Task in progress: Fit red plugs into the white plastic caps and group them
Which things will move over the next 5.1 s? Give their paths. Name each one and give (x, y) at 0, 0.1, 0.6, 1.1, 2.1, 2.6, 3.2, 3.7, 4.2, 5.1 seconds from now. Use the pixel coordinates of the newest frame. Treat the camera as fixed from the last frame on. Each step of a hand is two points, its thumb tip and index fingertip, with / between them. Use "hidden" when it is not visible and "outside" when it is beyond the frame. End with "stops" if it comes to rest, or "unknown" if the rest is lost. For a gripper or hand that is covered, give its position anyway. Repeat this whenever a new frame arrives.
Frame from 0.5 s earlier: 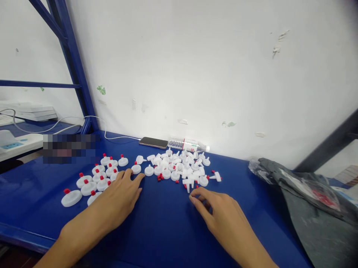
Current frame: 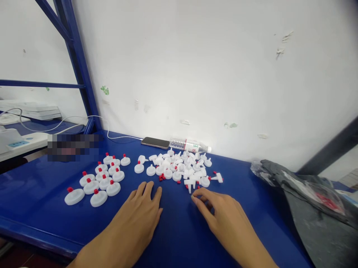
white cap with red plug: (139, 168) (139, 168) (133, 165) stops
white nozzle cap: (143, 159) (143, 159) (143, 159) (150, 171) (168, 199) (178, 207) (180, 210) (180, 215) (152, 193) (145, 189)
white nozzle cap: (218, 178) (218, 178) (218, 178) (218, 178) (218, 178) (218, 178) (218, 178) (218, 178) (218, 179) (183, 222)
small red plug: hidden hidden hidden hidden hidden hidden (186, 203) (182, 208) (153, 189) (145, 183)
left hand: (156, 207)/(160, 191) (158, 204)/(162, 187) (149, 186)/(148, 170) (141, 167)/(147, 152) (169, 204)/(168, 196) (177, 211)/(182, 203) (178, 216)/(190, 208) (178, 218)/(187, 196) (151, 194)/(156, 176) unknown
right hand: (196, 198)/(191, 199) (196, 198)/(192, 199) (196, 198)/(192, 200) (196, 197)/(192, 201) (207, 195)/(201, 196) (210, 196)/(206, 202) (190, 200)/(184, 206) (182, 213)/(181, 210) (218, 182)/(214, 174) (193, 214)/(189, 195)

